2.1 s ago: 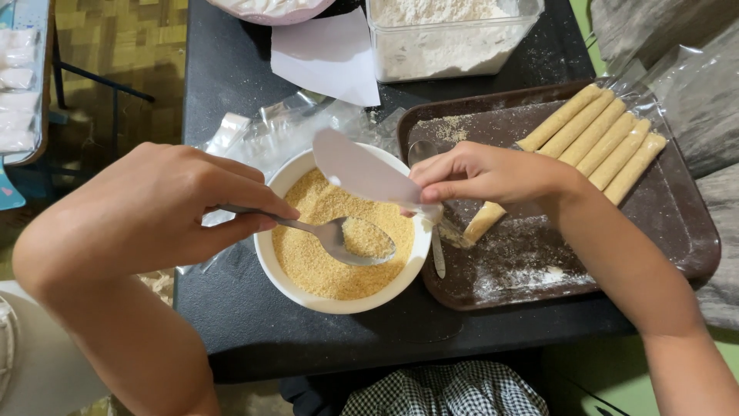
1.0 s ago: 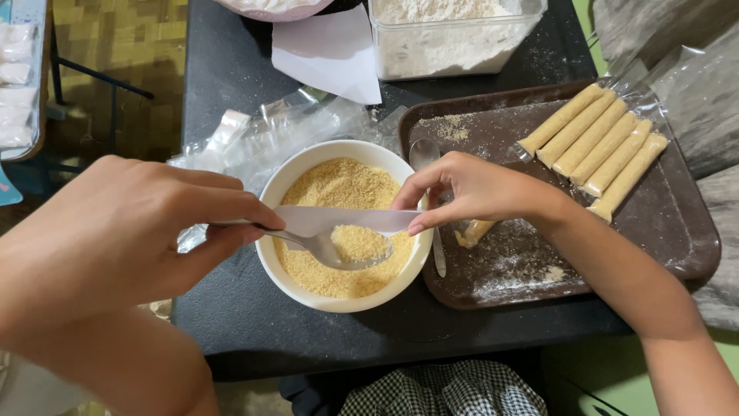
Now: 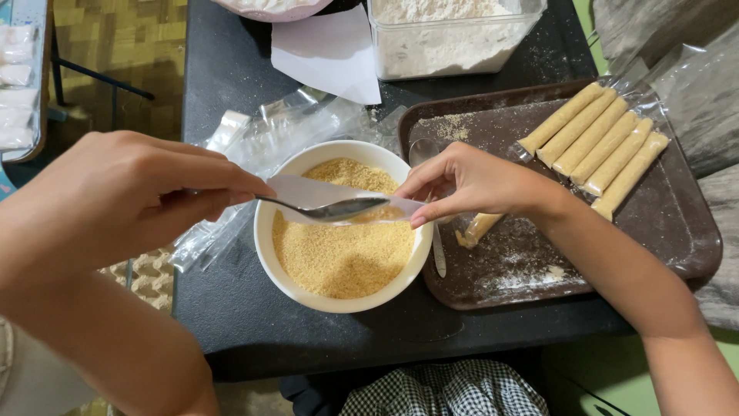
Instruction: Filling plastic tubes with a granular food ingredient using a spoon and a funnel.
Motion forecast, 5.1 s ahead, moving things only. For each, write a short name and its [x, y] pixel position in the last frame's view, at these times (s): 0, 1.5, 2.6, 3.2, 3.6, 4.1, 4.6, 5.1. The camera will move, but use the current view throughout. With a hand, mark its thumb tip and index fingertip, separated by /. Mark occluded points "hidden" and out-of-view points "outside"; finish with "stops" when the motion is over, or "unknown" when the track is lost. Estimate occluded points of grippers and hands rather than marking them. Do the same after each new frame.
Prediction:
large metal spoon: [303, 211] [301, 222] [305, 204] [318, 203] [317, 205] [313, 211] [312, 224] [309, 236]
white paper funnel: [344, 200] [466, 73] [372, 173] [354, 176] [354, 194] [347, 195] [346, 200] [346, 203]
plastic tube with yellow granules: [473, 231] [467, 203] [499, 197] [452, 183] [445, 216] [438, 204] stops
left hand: [227, 201]/[266, 195] [263, 228]/[284, 215] [276, 207]/[279, 207] [293, 177]/[244, 195] [283, 189]/[298, 186] [272, 186]/[273, 200] [270, 192]/[254, 214] [284, 197]/[243, 219]
right hand: [415, 227]/[387, 207] [473, 174]/[458, 141] [445, 192]/[422, 160] [407, 211]/[387, 178] [414, 225]/[387, 203] [412, 235]/[385, 204] [408, 235]/[385, 206] [407, 243]/[382, 208]

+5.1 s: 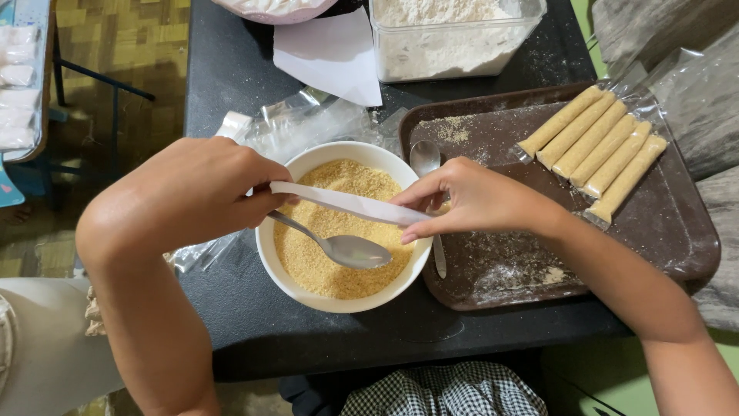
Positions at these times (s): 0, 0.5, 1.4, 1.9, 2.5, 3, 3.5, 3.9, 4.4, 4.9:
large metal spoon: [312, 236] [310, 246] [338, 216] [361, 227] [361, 227] [361, 227] [330, 212] [333, 200] [331, 219] [312, 224]
white paper funnel: [349, 203] [347, 208] [354, 199] [348, 207] [373, 211] [369, 198] [389, 83] [392, 93] [366, 168] [364, 179]
plastic tube with yellow granules: [441, 208] [439, 206] [462, 211] [455, 218] [461, 217] [460, 218] [456, 196] [461, 193] [473, 202] [469, 207]
left hand: [287, 198]/[247, 219] [292, 207]/[255, 229] [292, 205]/[261, 205] [325, 151]/[323, 149] [339, 197]/[350, 202] [364, 195]/[375, 157] [299, 219]/[294, 209] [303, 202]/[303, 203] [288, 203]/[275, 225] [288, 224]/[287, 222]
right hand: [409, 244]/[384, 210] [405, 229]/[384, 213] [421, 215]/[404, 207] [416, 229]/[400, 222] [418, 227]/[396, 219] [418, 225]/[394, 213] [434, 162]/[422, 152] [437, 167]/[423, 154] [431, 205]/[412, 207] [427, 211]/[414, 224]

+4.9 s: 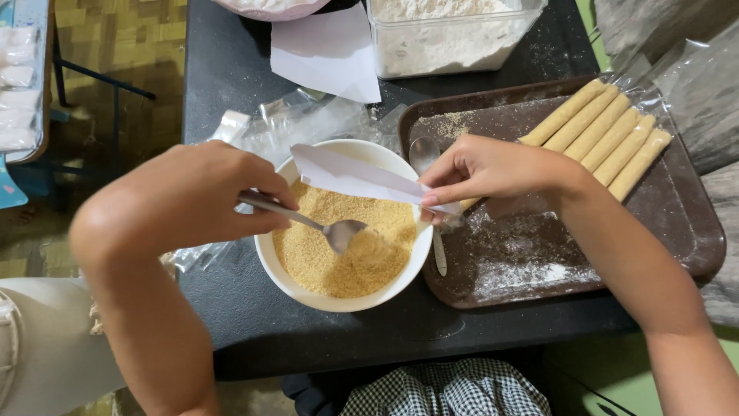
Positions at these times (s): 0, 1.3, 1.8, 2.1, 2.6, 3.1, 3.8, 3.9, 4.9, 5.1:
large metal spoon: [309, 223] [312, 209] [299, 199] [307, 229] [309, 232] [311, 229] [312, 220] [313, 218] [313, 181] [315, 177]
white paper funnel: [360, 177] [355, 203] [352, 182] [358, 161] [363, 163] [378, 142] [351, 208] [351, 209] outside outside
plastic tube with yellow granules: [466, 205] [454, 226] [458, 214] [462, 205] [460, 205] [461, 197] [445, 230] [445, 230] [537, 143] [554, 144]
left hand: [284, 223]/[283, 222] [275, 195]/[281, 191] [266, 195]/[263, 186] [275, 227]/[269, 219] [282, 231]/[277, 221] [284, 228]/[276, 221] [282, 211]/[279, 208] [283, 207]/[277, 206] [270, 173]/[277, 155] [268, 170]/[277, 147]
right hand: [424, 210]/[412, 222] [422, 224]/[415, 237] [425, 215]/[413, 225] [429, 205]/[403, 200] [429, 203]/[402, 198] [440, 188]/[410, 183] [422, 229]/[403, 237] [423, 229]/[405, 237] [574, 79]/[538, 73] [638, 65]/[602, 22]

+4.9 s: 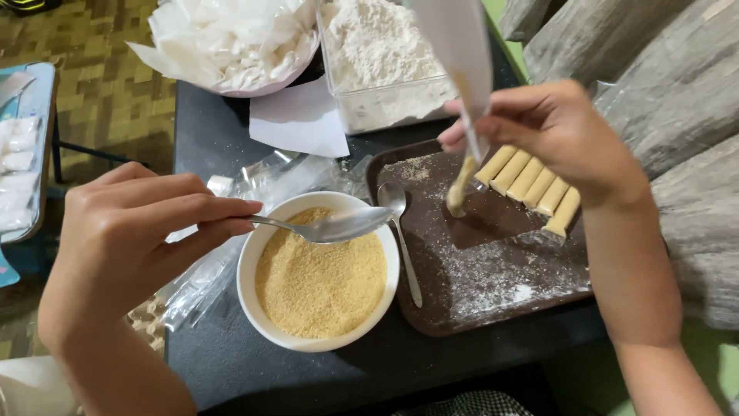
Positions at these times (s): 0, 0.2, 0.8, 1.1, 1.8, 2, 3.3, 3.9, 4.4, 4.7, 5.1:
large metal spoon: [289, 228] [292, 224] [283, 226] [285, 229] [294, 227] [293, 227] [304, 277] [259, 251] [284, 249] [281, 245] [287, 270]
white paper funnel: [460, 58] [522, 51] [706, 54] [590, 22] [662, 14] [654, 20] [328, 218] [315, 228] [318, 242] [320, 239] [323, 194]
plastic tube with yellow granules: [463, 179] [478, 178] [560, 205] [534, 193] [567, 159] [570, 158] [441, 238] stops
left hand: [247, 224]/[253, 210] [247, 223]/[253, 203] [251, 231]/[247, 224] [256, 236]/[254, 225] [260, 228]/[260, 219] [261, 226]/[258, 220] [294, 277]/[293, 276] [230, 255]/[240, 246] [245, 239]/[250, 244] [236, 237]/[235, 240] [242, 260]/[248, 263]
right hand: [477, 130]/[455, 126] [521, 116]/[493, 87] [701, 119]/[647, 111] [566, 90]/[566, 85] [625, 59]/[633, 50] [619, 67]/[627, 55] [378, 228]/[356, 206] [373, 231]/[349, 234] [379, 236]/[379, 255] [383, 236]/[385, 253] [384, 216]/[364, 231]

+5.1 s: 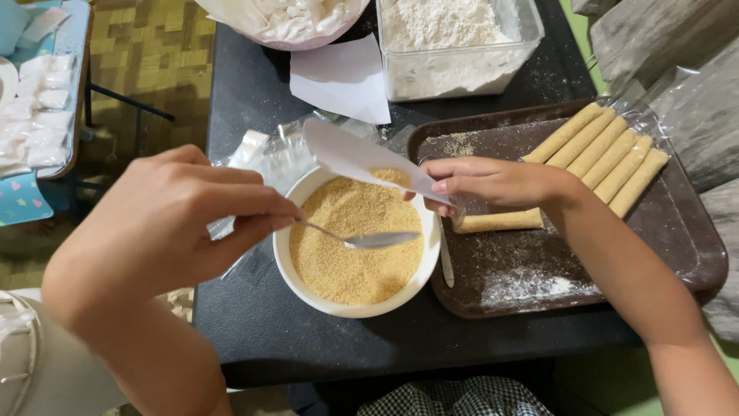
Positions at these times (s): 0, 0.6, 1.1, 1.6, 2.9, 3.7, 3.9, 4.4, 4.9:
large metal spoon: [333, 236] [335, 228] [334, 223] [323, 223] [317, 200] stops
white paper funnel: [369, 161] [376, 149] [387, 154] [421, 133] [723, 32] outside outside outside outside
plastic tube with yellow granules: [490, 222] [498, 220] [498, 219] [501, 218] [613, 173] [690, 186] [715, 210] [683, 201] [673, 202]
left hand: [288, 220]/[293, 224] [304, 217]/[307, 218] [308, 218]/[312, 216] [305, 224]/[315, 218] [310, 194]/[319, 201] [314, 198]/[318, 204] stops
right hand: [434, 190]/[406, 205] [441, 185]/[406, 199] [451, 191]/[433, 197] [458, 186]/[431, 192] [648, 100]/[658, 80] outside outside outside [736, 121]/[725, 111]

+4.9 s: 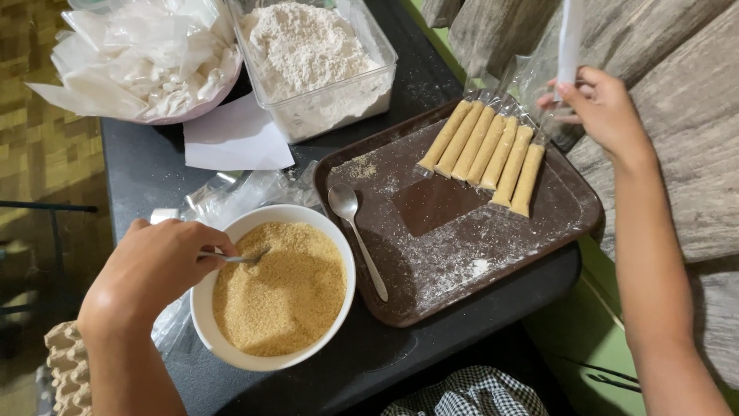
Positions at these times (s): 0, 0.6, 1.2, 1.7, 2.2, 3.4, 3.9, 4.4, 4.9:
large metal spoon: [233, 259] [237, 263] [198, 267] [203, 276] stops
white paper funnel: [569, 44] [435, 104] [278, 246] [331, 256] [411, 245] [429, 200] [416, 230] [414, 247] [387, 211]
plastic tube with yellow granules: [530, 171] [488, 199] stops
empty clear plastic tube: hidden hidden hidden [165, 228] [126, 211] [398, 238] [404, 199] [419, 231] [416, 246]
left hand: [224, 260]/[232, 262] [213, 266]/[223, 278] [186, 274]/[199, 262] [179, 271]/[163, 239] [104, 204]/[103, 211] [382, 239]/[370, 241] [414, 266]/[395, 255] [401, 264]/[390, 248] [367, 246]/[359, 257]
right hand: [558, 92]/[550, 85] [458, 177]/[452, 170] [347, 243]/[343, 248] [371, 224]/[365, 214] [406, 161]/[393, 177] [402, 235]/[409, 228] [419, 189]/[406, 199] [427, 188]/[413, 199] [479, 144]/[463, 154]

